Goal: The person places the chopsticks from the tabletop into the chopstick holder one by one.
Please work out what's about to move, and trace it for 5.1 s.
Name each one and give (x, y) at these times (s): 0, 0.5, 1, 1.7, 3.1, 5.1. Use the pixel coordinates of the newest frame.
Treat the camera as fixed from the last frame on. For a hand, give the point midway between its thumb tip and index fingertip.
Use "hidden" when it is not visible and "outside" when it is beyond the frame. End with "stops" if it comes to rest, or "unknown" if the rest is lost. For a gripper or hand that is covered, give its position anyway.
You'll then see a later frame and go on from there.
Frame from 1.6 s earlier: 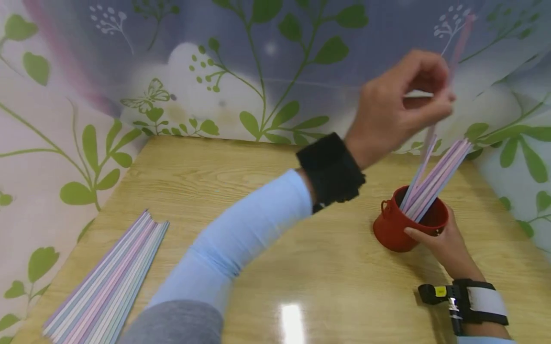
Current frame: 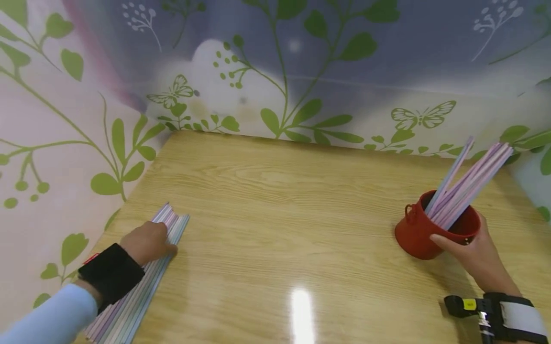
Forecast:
blue chopstick: (160, 275) (172, 265) (185, 255) (478, 151) (487, 187) hidden
pale green chopstick: hidden hidden hidden (158, 274) (159, 272) (544, 88)
left hand: (175, 245) (186, 237) (207, 221) (474, 142) (182, 236) (522, 98)

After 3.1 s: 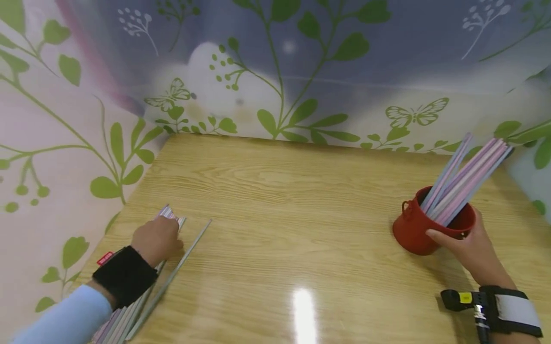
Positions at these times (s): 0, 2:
pale green chopstick: (158, 272) (527, 83)
left hand: (181, 237) (508, 94)

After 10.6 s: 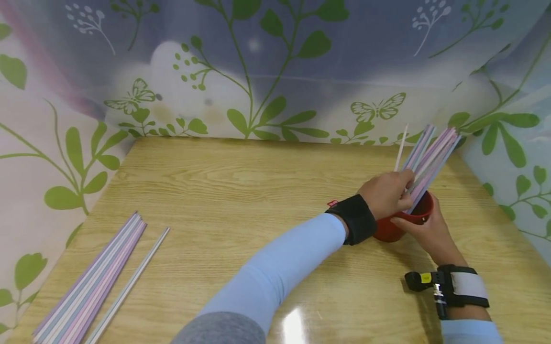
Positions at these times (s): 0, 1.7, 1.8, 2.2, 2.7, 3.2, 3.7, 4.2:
mint green chopstick: (415, 182) (434, 181) stops
whitish chopstick: (129, 285) hidden hidden (157, 237) (155, 246) (141, 272) (360, 54) (412, 159)

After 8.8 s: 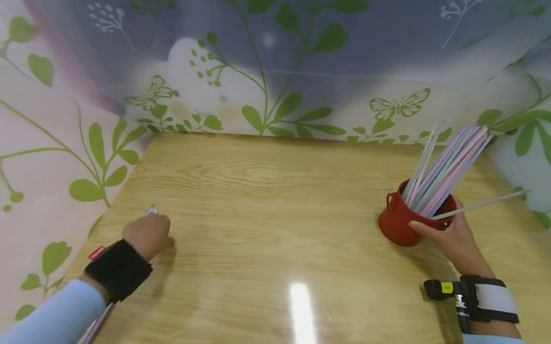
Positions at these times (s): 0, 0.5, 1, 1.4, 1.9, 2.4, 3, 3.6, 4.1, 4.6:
purple chopstick: hidden hidden hidden hidden (180, 184) (434, 107) (426, 166) (424, 165) hidden hidden
pink chopstick: hidden hidden hidden hidden hidden (134, 272) (134, 272) (134, 272) (134, 272) (153, 237)
left hand: (170, 241) (160, 240) (150, 237) (160, 234) (193, 161) (428, 96) (421, 172) (303, 178) (154, 240) (158, 240)

